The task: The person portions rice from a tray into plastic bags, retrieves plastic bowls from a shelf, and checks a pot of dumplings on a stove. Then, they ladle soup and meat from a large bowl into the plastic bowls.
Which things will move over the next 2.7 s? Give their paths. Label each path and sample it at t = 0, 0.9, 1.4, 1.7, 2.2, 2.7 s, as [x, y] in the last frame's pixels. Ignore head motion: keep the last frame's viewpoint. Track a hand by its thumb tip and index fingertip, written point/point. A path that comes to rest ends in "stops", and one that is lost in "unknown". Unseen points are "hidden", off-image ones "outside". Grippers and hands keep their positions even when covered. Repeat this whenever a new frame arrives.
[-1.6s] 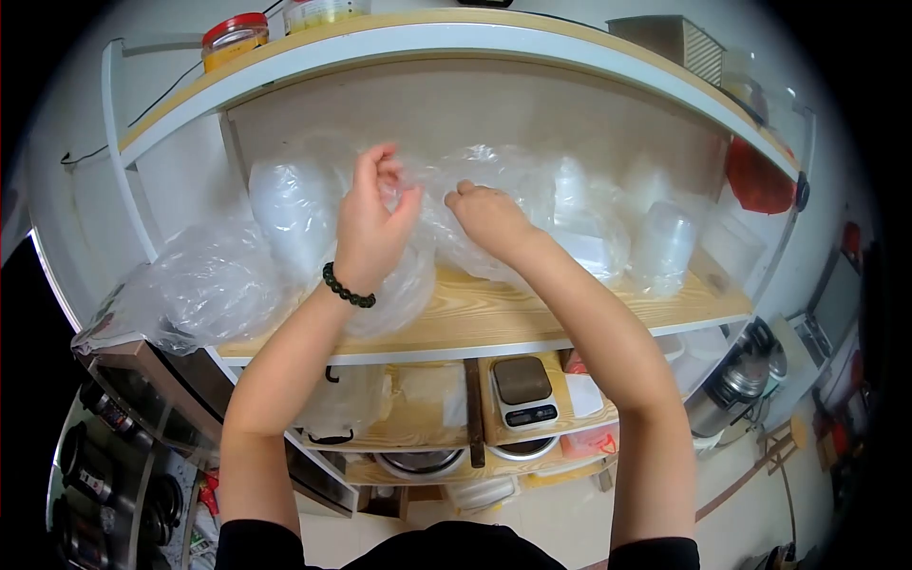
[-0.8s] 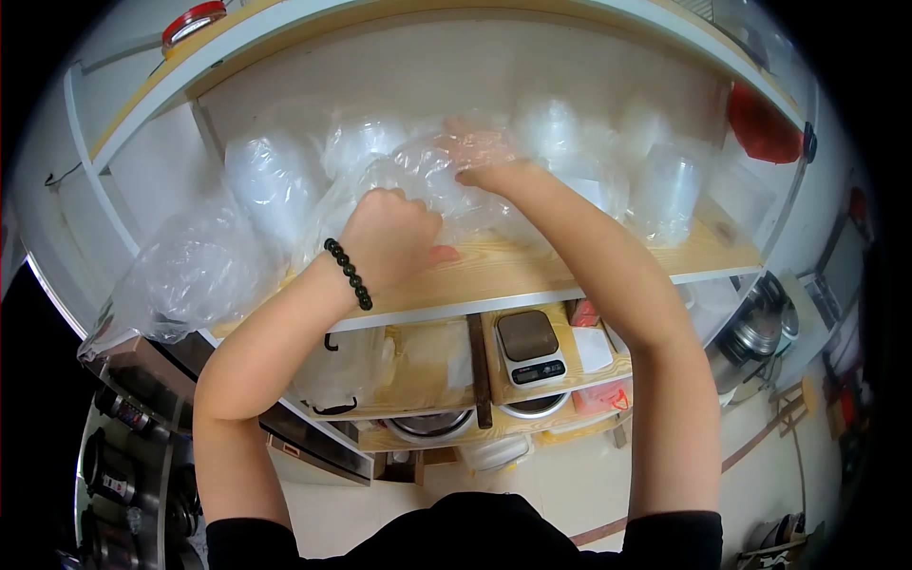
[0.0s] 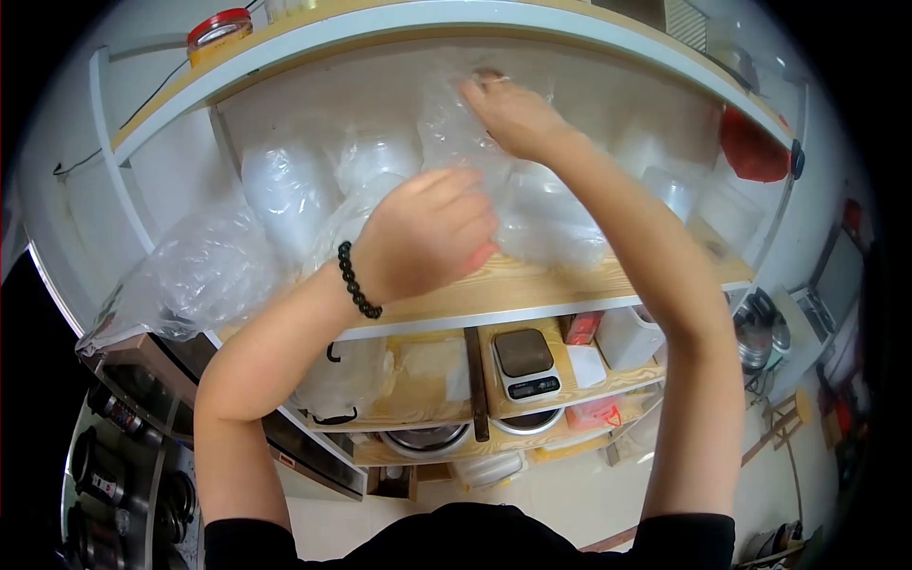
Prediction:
left hand: [477, 242]/[488, 219] [377, 563]/[367, 565] unknown
right hand: [499, 132]/[467, 90] [441, 534]/[422, 515] unknown

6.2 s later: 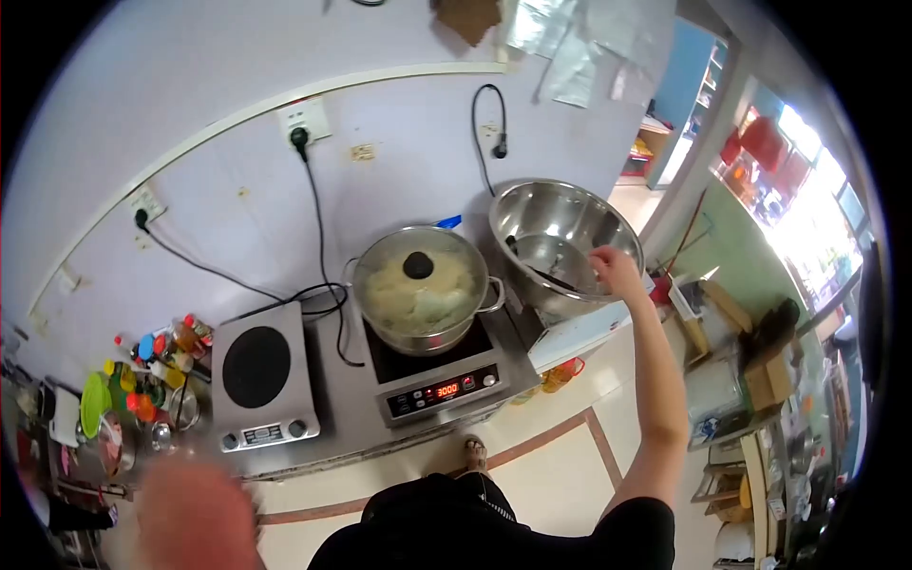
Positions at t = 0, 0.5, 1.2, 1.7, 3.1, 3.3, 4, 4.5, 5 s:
glass pot lid with black knob: [418, 278] [446, 260] [414, 180] [440, 267] hidden hidden hidden hidden hidden
black ladle: [542, 272] [538, 272] [577, 234] [680, 266] [773, 530] [800, 510] [792, 515] [791, 513] [798, 523]
large steel soup bowl: [804, 452] [804, 452] [804, 452] [804, 452] [804, 452] [804, 452] [804, 453] [807, 457] [817, 469]
left hand: [312, 438]/[321, 412] [428, 269]/[415, 254] [396, 165]/[375, 160] [426, 268]/[417, 256] [775, 444]/[772, 442] [797, 450]/[794, 450] [806, 424]/[800, 423] [810, 427]/[806, 427] [821, 441]/[819, 441]
right hand: [590, 261]/[590, 259] [572, 285]/[573, 283] [615, 250]/[617, 252] [690, 328]/[689, 329] [775, 540]/[773, 540] [800, 521]/[798, 522] [803, 482]/[800, 484] [805, 483]/[801, 486] [811, 497]/[808, 501]

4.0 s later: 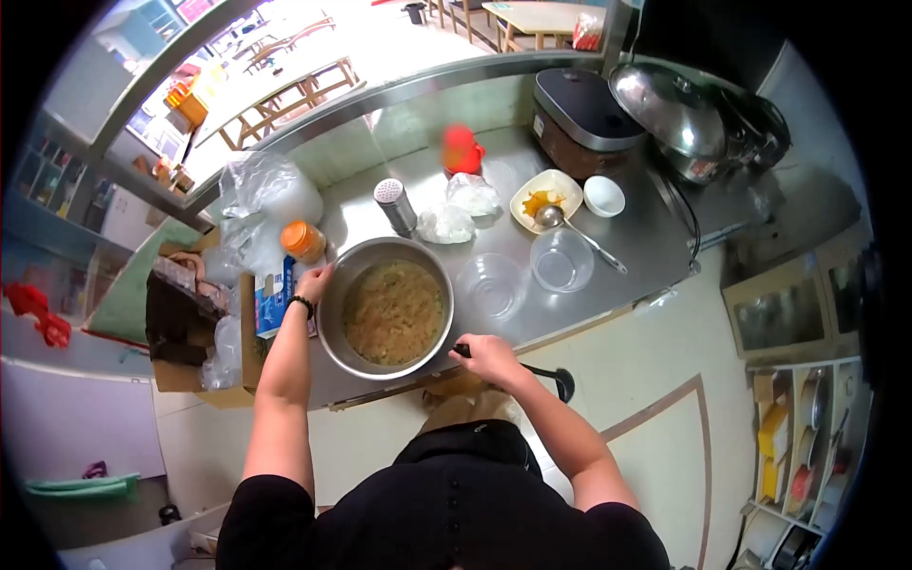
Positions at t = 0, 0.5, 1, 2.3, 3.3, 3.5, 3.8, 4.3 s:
black ladle: [539, 372] [519, 406] [554, 431] [565, 406] [566, 397] [576, 390] [598, 381] [605, 377]
large steel soup bowl: [385, 308] [389, 325] [415, 346] [429, 332] [429, 334] [443, 324] [482, 303] [509, 279]
left hand: [331, 264]/[330, 274] [322, 287]/[327, 288] [343, 292]/[351, 286] [355, 275]/[361, 273] [350, 287]/[356, 282] [363, 273]/[370, 269] [407, 239]/[410, 238] [450, 207]/[447, 210]
right hand: [453, 353]/[461, 346] [462, 346]/[468, 348] [507, 376]/[511, 388] [517, 356]/[522, 368] [519, 350]/[522, 359] [536, 344]/[540, 354] [573, 330]/[574, 342] [589, 318]/[589, 330]

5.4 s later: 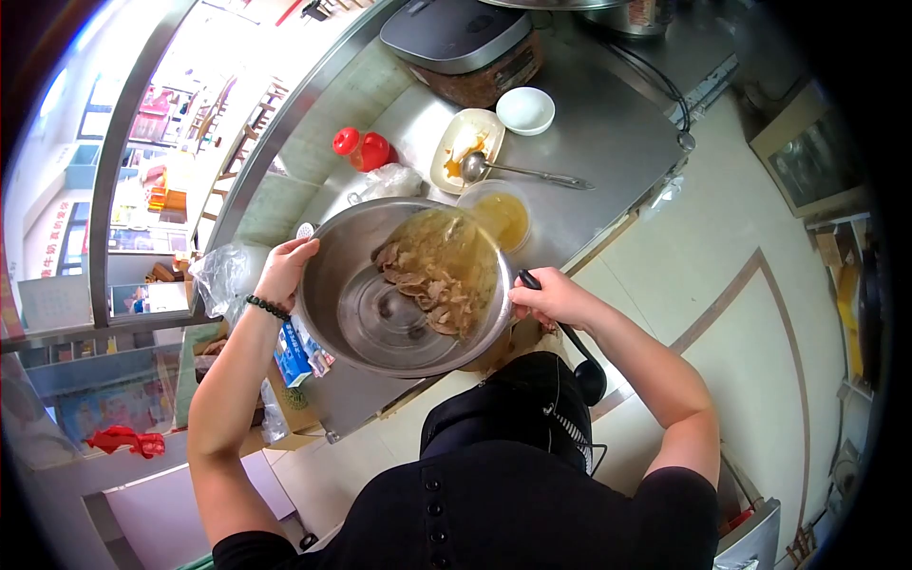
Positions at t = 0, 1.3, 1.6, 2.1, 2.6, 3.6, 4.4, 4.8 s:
black ladle: hidden [547, 371] [551, 369] [542, 359] [446, 330] [323, 352] [370, 372] [362, 395]
large steel soup bowl: [405, 286] [362, 360] [361, 362] [356, 352] [359, 357] [334, 366] stops
left hand: [316, 240]/[323, 240] [278, 344]/[288, 335] [279, 343]/[290, 336] [273, 328]/[285, 320] [299, 370]/[298, 345] [294, 382]/[287, 360] stops

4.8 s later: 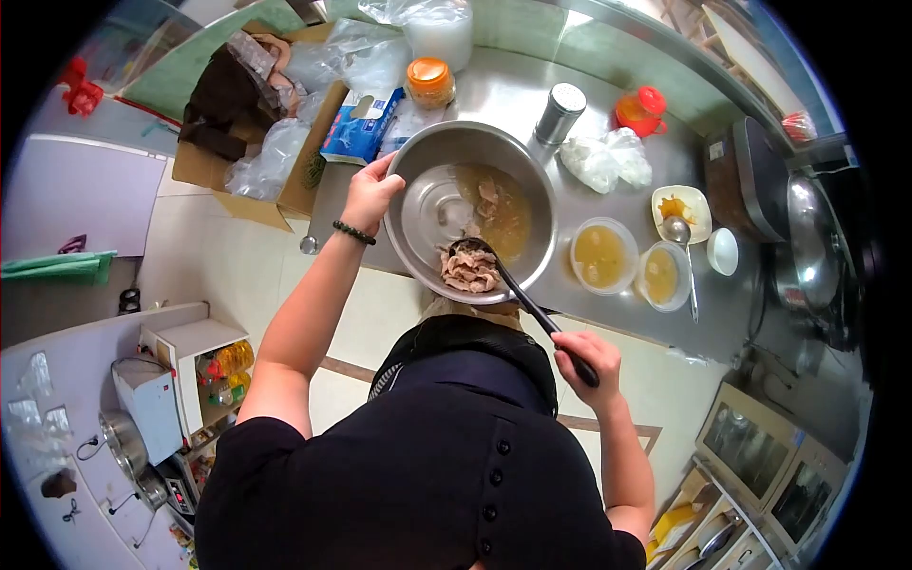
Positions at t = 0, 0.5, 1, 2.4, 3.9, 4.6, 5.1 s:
black ladle: [519, 296] [540, 294] [547, 283] [530, 238] [462, 281] [510, 258] [683, 302]
large steel soup bowl: [469, 212] [470, 215] [473, 216] [479, 218] [470, 187] [479, 193] [484, 204]
left hand: [402, 181]/[405, 153] [403, 186]/[406, 155] [408, 188]/[411, 157] [414, 186]/[420, 153] [403, 174]/[398, 154] [392, 177]/[398, 172] [390, 202]/[401, 196]
right hand: [560, 350]/[561, 337] [586, 321]/[581, 311] [609, 300]/[599, 293] [550, 303]/[541, 287] [479, 361]/[482, 351] [583, 269]/[570, 266] [722, 368]/[716, 354]

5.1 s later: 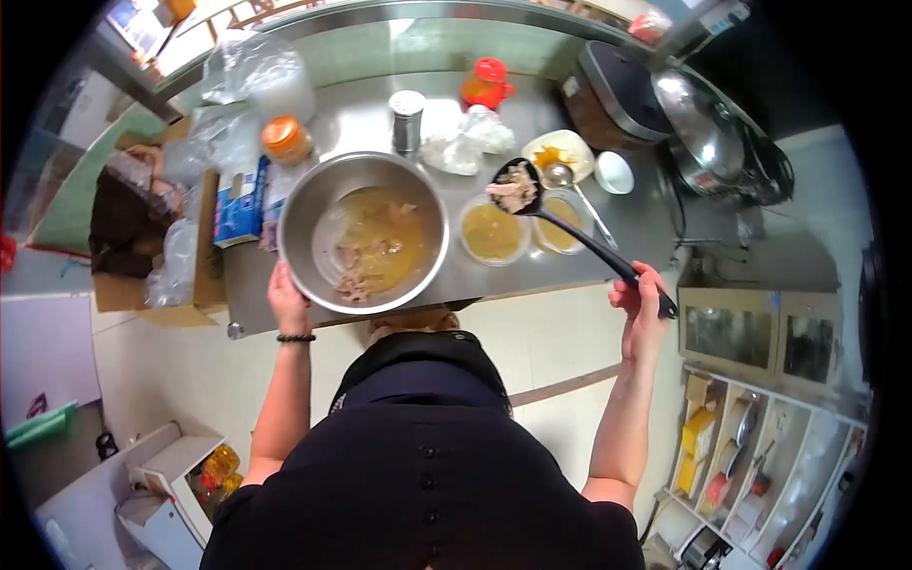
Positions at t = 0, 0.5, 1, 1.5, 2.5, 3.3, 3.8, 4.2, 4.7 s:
black ladle: [574, 235] [606, 252] [402, 232] [407, 264] [311, 250] [286, 187] [353, 170] [361, 217] [511, 221]
left hand: [282, 265]/[290, 255] [301, 275]/[288, 266] [302, 279]/[289, 267] [309, 278]/[294, 262] [310, 271]/[300, 252] [312, 273]/[304, 254] [313, 268]/[303, 247] [314, 259]/[304, 239] [310, 254]/[297, 238]
right hand: [642, 274]/[631, 265] [588, 309]/[593, 296] [435, 285]/[420, 272] [424, 316]/[417, 302] [300, 235]/[326, 234] [250, 149]/[278, 150] [366, 123]/[380, 138] [407, 213]/[407, 212] [606, 244]/[590, 238]

